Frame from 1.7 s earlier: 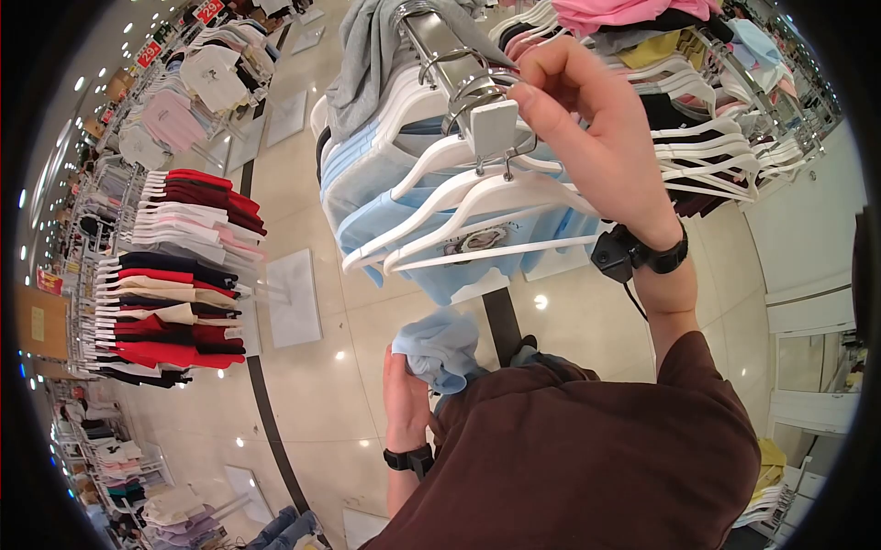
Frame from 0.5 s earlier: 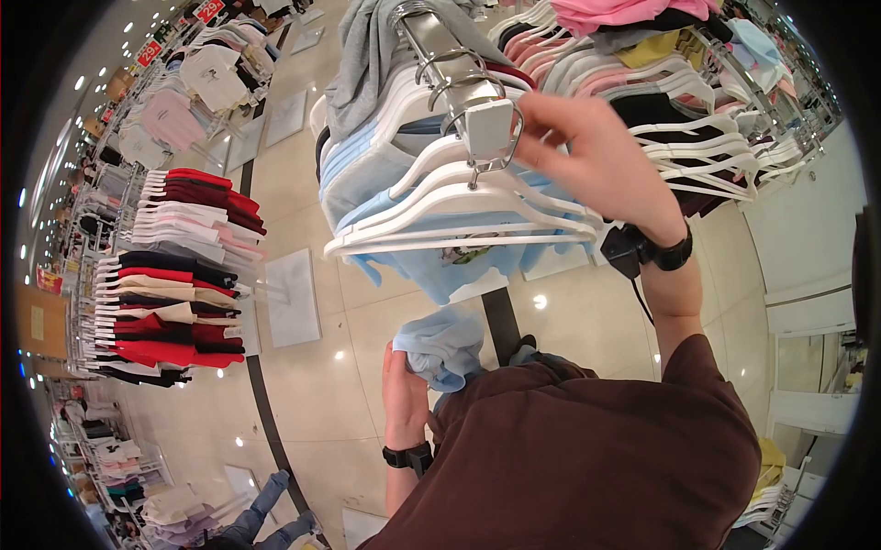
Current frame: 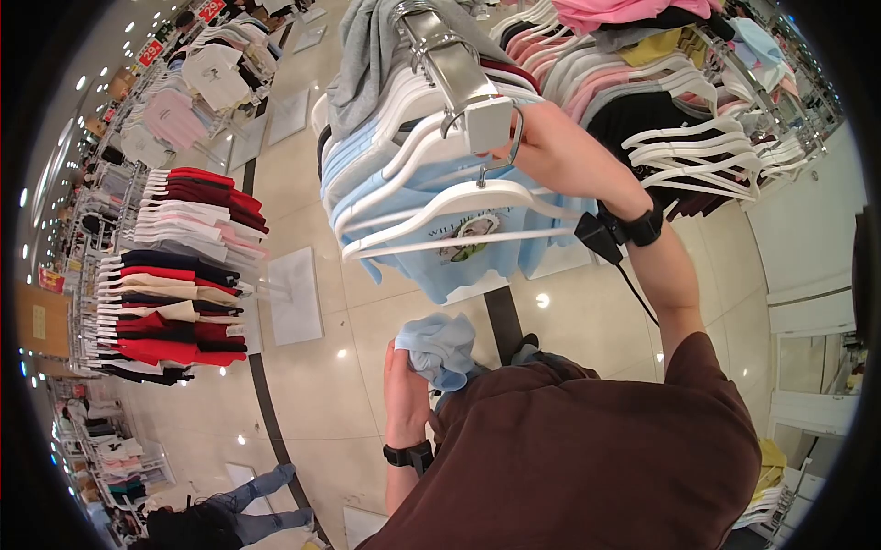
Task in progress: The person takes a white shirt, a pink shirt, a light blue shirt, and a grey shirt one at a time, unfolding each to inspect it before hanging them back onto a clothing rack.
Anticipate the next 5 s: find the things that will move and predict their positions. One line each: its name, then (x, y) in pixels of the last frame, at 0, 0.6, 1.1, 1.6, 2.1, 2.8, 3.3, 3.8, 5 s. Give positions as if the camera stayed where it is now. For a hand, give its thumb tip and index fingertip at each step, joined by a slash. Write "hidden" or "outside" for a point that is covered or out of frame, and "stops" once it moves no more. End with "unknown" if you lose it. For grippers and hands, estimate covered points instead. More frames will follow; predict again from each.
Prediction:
light blue shirt: (438, 349) (442, 349) (460, 337) (495, 329) (463, 332) (475, 328) (498, 321) (485, 331) (511, 342)
white hanger: (447, 137) (550, 77) (724, 268) (631, 297) (574, 318) (553, 320) (540, 330) (554, 316) (553, 292)
left hand: (402, 342)/(415, 330) (401, 346)/(412, 329) (426, 323)/(438, 310) (482, 318)/(487, 301) (435, 345)/(422, 310) (411, 317)/(411, 314) (474, 329)/(472, 322) (453, 339)/(451, 329) (416, 341)/(432, 346)
right hand: (479, 140)/(495, 144) (601, 87)/(605, 61) (759, 262)/(731, 258) (675, 276)/(638, 301) (596, 313)/(570, 317) (564, 312)/(573, 320) (534, 330)/(546, 328) (560, 317)/(560, 311) (603, 320)/(608, 319)

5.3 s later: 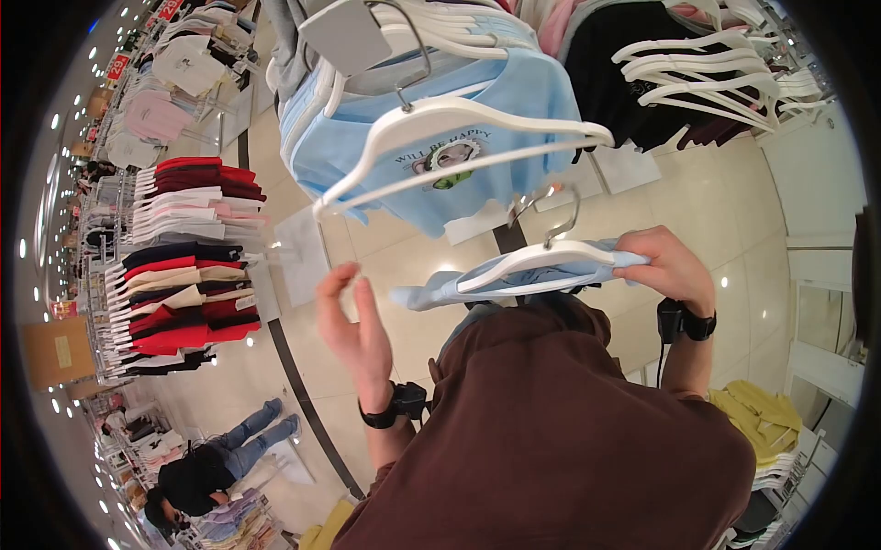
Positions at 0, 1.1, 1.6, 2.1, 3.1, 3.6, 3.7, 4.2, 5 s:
light blue shirt: (516, 279) (567, 205) (456, 174) (463, 183) stops
grey shirt: (289, 48) (289, 48) (289, 48) (289, 48) hidden (657, 256) (640, 296) (600, 316) (568, 343)
white hanger: (548, 256) (587, 137) (412, 82) stops
white hanger: (413, 121) (435, 191) (444, 170) (424, 133) (411, 128) stops
left hand: (362, 279)/(353, 264) (381, 238)/(383, 215) (356, 293)/(361, 279) (325, 290)/(305, 258) (369, 305)/(375, 280) (468, 343)/(480, 302) (518, 358)/(528, 303) (555, 344)/(562, 318) (565, 360)/(569, 335)
right hand: (620, 274)/(620, 267) (668, 201)/(674, 203) (527, 103)/(528, 95) outside unknown

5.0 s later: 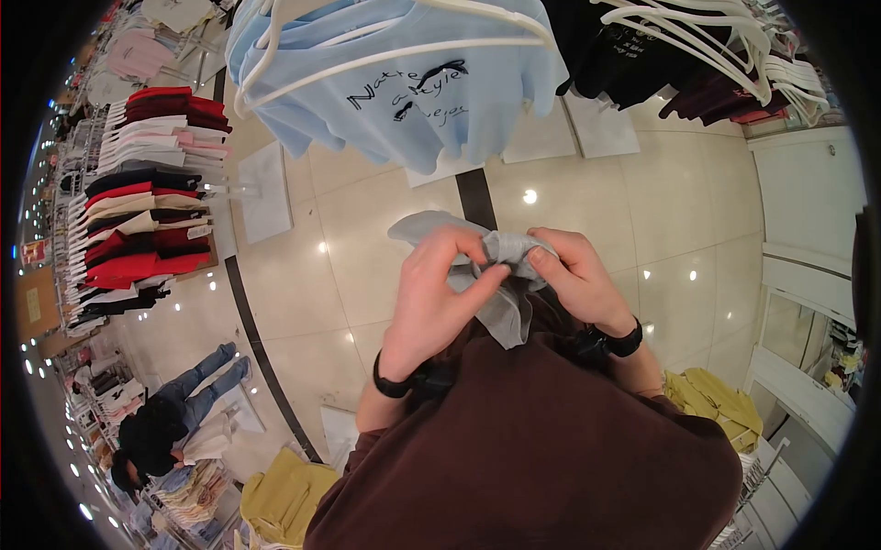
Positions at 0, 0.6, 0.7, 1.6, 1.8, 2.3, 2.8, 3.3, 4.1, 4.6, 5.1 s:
grey shirt: (498, 268) (496, 226) (495, 219) (449, 232) (455, 220) (447, 212) (380, 246) (383, 259) (448, 228) (455, 253) (455, 253)
white hanger: (324, 11) (324, 11) (324, 11) (324, 11) (324, 11) (324, 11) (324, 11) outside (569, 169) (542, 207) (541, 204)
left hand: (483, 276)/(488, 243) (397, 225)/(403, 211) (385, 226)/(385, 211) (328, 242)/(353, 229) (346, 241)/(357, 232) (336, 238)/(334, 224) (342, 256)/(346, 247) (334, 257)/(334, 245) (410, 236)/(406, 229) (400, 258)/(403, 228) (388, 265)/(389, 218)
right hand: (530, 253)/(528, 262) (590, 219)/(575, 236) (592, 214)/(579, 224) (543, 198)/(538, 204) (558, 177)/(551, 184) (546, 178)/(542, 182) (475, 39)/outside (495, 45)/(504, 49) (631, 153)/(577, 178) (586, 181)/(545, 206) (594, 169)/(553, 214)

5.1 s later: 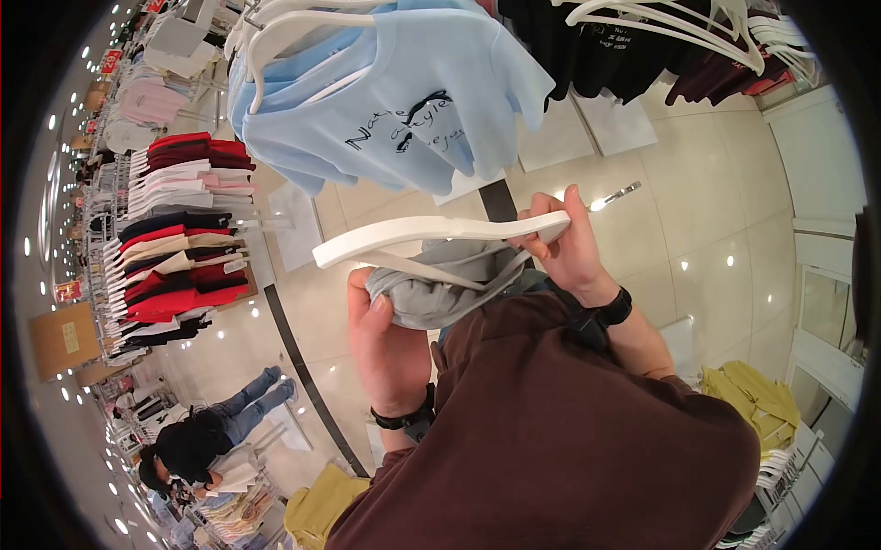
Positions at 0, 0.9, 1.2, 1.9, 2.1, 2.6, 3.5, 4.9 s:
grey shirt: (447, 282) (451, 239) (469, 244) (462, 251) (440, 245) (329, 176) (396, 176) (405, 153)
white hanger: (523, 227) (517, 239) (496, 249) (502, 228) (464, 214) (340, 96) (276, 79) (276, 79)
left hand: (375, 304)/(378, 261) (361, 271)/(355, 264) (428, 263)/(420, 256) (410, 268)/(402, 262) (364, 265)/(355, 261) (255, 203)/(243, 204) (381, 193)/(384, 184) (439, 226)/(418, 222)
right hand: (575, 183)/(539, 234) (544, 215)/(553, 230) (503, 239)/(524, 238) (522, 242)/(517, 220) (518, 214)/(521, 189) (431, 105)/(444, 91) (453, 157)/(457, 133) (648, 329)/(648, 333)

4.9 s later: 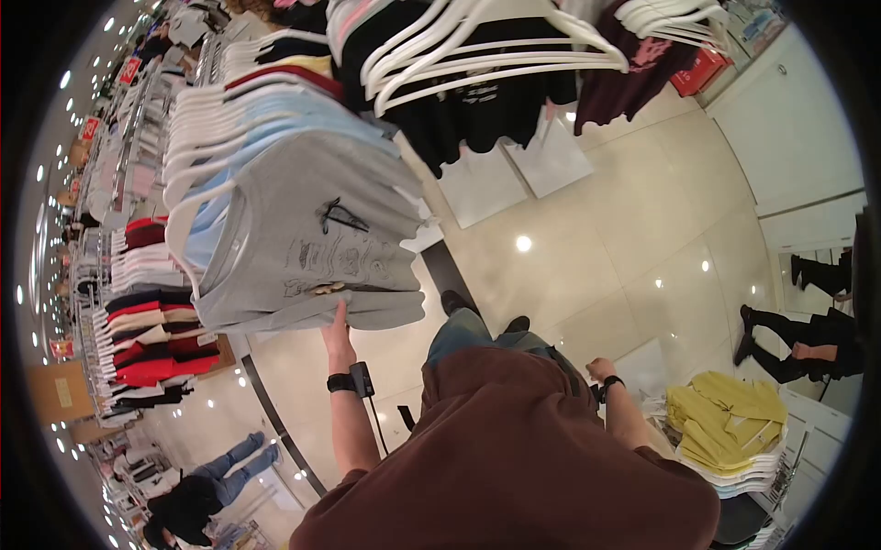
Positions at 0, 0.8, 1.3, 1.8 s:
grey shirt: (317, 241) (277, 207) stops
bunch of white hangers: (489, 48) (492, 45) (484, 49) (488, 23)
left hand: (342, 304)/(331, 300) (360, 107)/(363, 96) (455, 61)/(378, 29) (418, 58)/(383, 48)
right hand: (588, 366)/(591, 369) (625, 153)/(629, 144) (559, 35)/outside outside

